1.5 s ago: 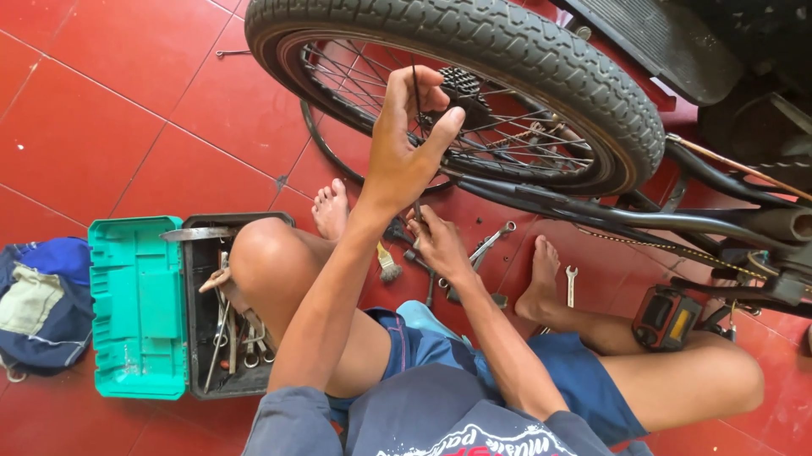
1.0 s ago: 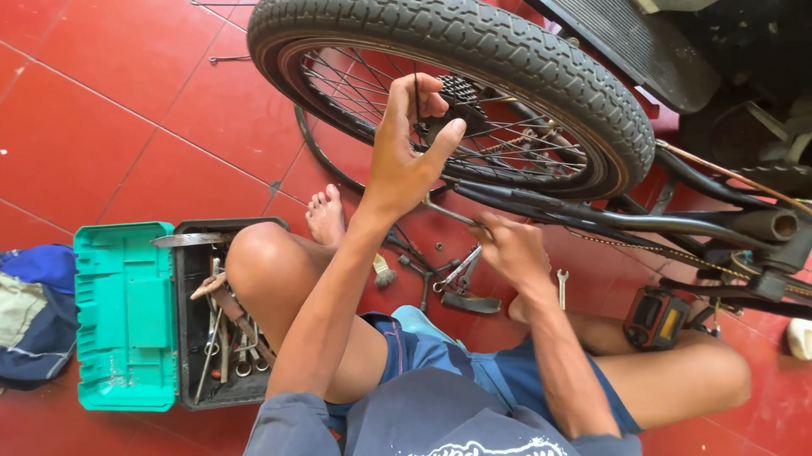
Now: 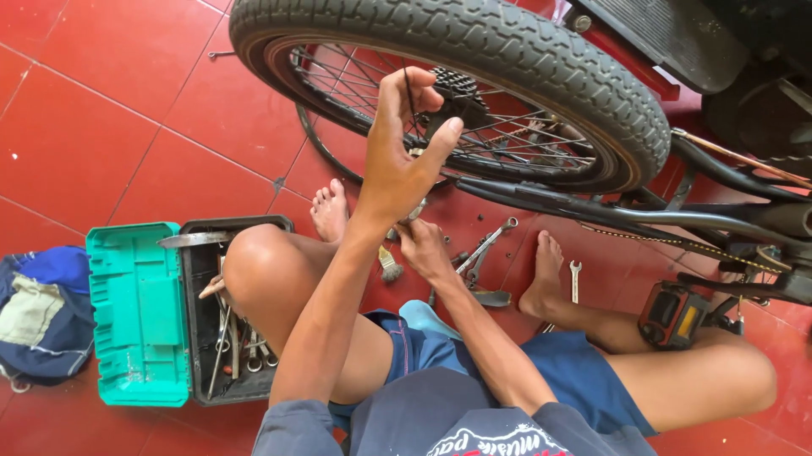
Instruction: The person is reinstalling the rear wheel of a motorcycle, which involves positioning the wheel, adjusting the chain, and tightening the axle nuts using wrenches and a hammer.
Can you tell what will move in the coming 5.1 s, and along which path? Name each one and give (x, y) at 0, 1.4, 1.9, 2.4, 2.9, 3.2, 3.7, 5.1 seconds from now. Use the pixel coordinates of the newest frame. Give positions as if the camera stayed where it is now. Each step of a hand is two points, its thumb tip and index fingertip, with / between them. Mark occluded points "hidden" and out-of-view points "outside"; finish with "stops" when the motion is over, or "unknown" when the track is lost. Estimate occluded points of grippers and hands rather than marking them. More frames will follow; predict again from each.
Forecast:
long silver double-ended ring wrench: (412, 218) (478, 225) (429, 248) (412, 222) (406, 221) (417, 221) (420, 222) (407, 225)
right hand: (399, 227)/(401, 231) (485, 233)/(490, 226) (430, 250)/(431, 243) (394, 236)/(396, 230) (399, 223)/(406, 228) (413, 218)/(410, 213) (414, 221)/(412, 209) (397, 226)/(409, 231)

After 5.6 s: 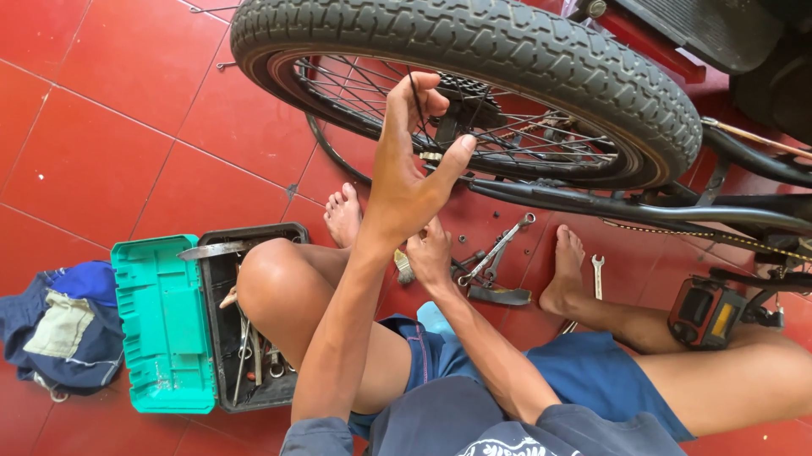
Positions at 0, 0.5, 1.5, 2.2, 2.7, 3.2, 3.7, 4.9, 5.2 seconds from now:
long silver double-ended ring wrench: (422, 231) (514, 218) (417, 240) (418, 239) (437, 236) (457, 233) (483, 241) hidden hidden
right hand: (414, 228)/(419, 231) (513, 216)/(515, 213) (398, 241)/(401, 238) (407, 238)/(412, 241) (416, 228)/(424, 227) (445, 230)/(459, 227) (482, 242)/(484, 243) (412, 230)/(417, 234) (418, 233)/(417, 234)

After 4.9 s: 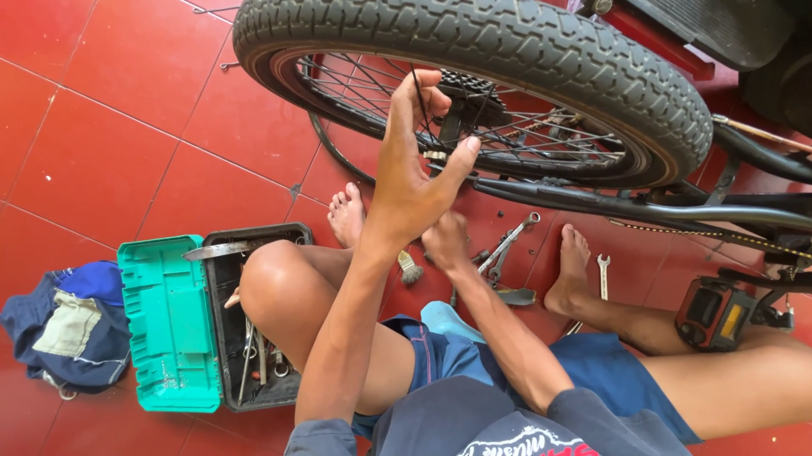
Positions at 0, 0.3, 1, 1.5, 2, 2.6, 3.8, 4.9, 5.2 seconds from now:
long silver double-ended ring wrench: hidden hidden (495, 240) (453, 240) hidden hidden (483, 233) (477, 257) (477, 249)
left hand: (471, 140)/(437, 80) (470, 144)/(437, 81) (470, 139)/(441, 79) (472, 140)/(439, 80) (469, 143)/(436, 81) (469, 148)/(434, 79) (486, 227)/(468, 196) (475, 249)/(471, 247) (457, 221)/(454, 210)
right hand: (416, 228)/(422, 233) (423, 232)/(421, 232) (490, 242)/(496, 237) (429, 253)/(427, 254) (422, 223)/(421, 224) (408, 224)/(406, 224) (475, 243)/(472, 249) (485, 255)/(479, 256) (469, 240)/(472, 234)

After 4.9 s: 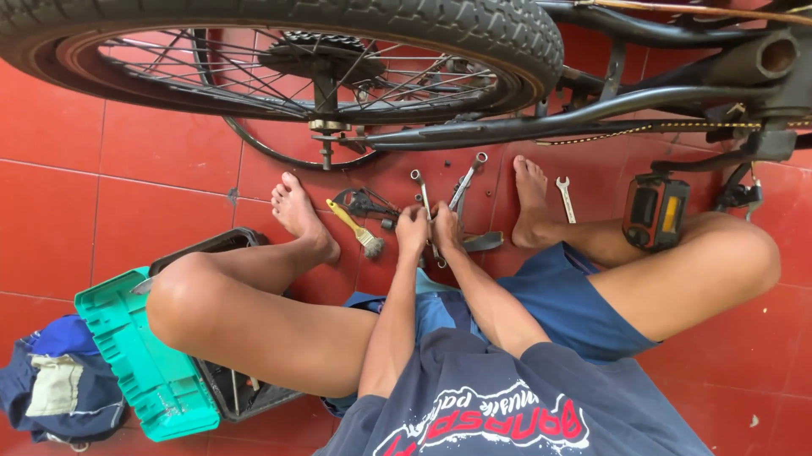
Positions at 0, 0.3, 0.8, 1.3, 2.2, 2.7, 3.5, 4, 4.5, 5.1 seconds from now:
left hand: (424, 208)/(421, 206) (381, 187)/(376, 177) (329, 166)/(322, 175) (306, 160)/(346, 173) (312, 154)/(331, 176) (316, 148)/(331, 175) (306, 150)/(332, 168) (297, 153)/(337, 164) (302, 153)/(340, 167) (313, 152)/(335, 168)
right hand: (435, 212)/(430, 213) (404, 202)/(407, 195) (378, 114)/(374, 90) (441, 71)/outside (444, 67)/outside (443, 65)/outside (445, 63)/outside stops

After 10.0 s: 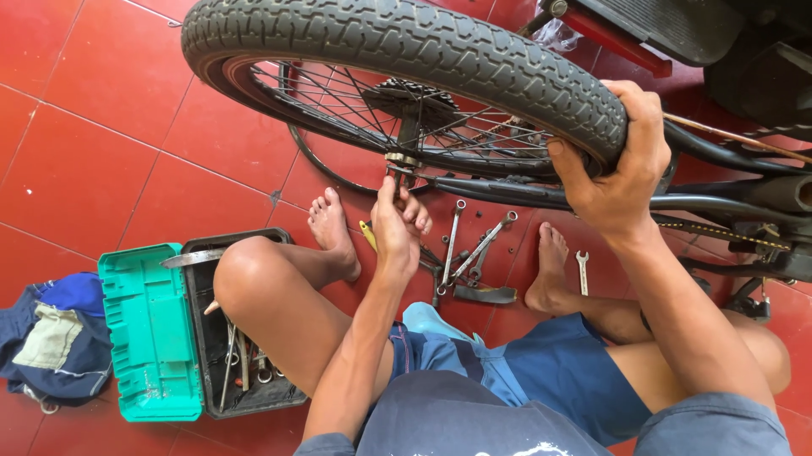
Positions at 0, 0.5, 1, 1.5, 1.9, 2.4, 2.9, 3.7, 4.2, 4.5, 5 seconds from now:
left hand: (387, 180)/(404, 199) (370, 180)/(411, 199) (388, 181)/(401, 207) (389, 182)/(403, 200) (389, 181)/(399, 209) (388, 183)/(400, 206) (375, 182)/(408, 199) (389, 180)/(394, 213) (383, 182)/(404, 198) (376, 180)/(410, 195) (387, 183)/(400, 210)

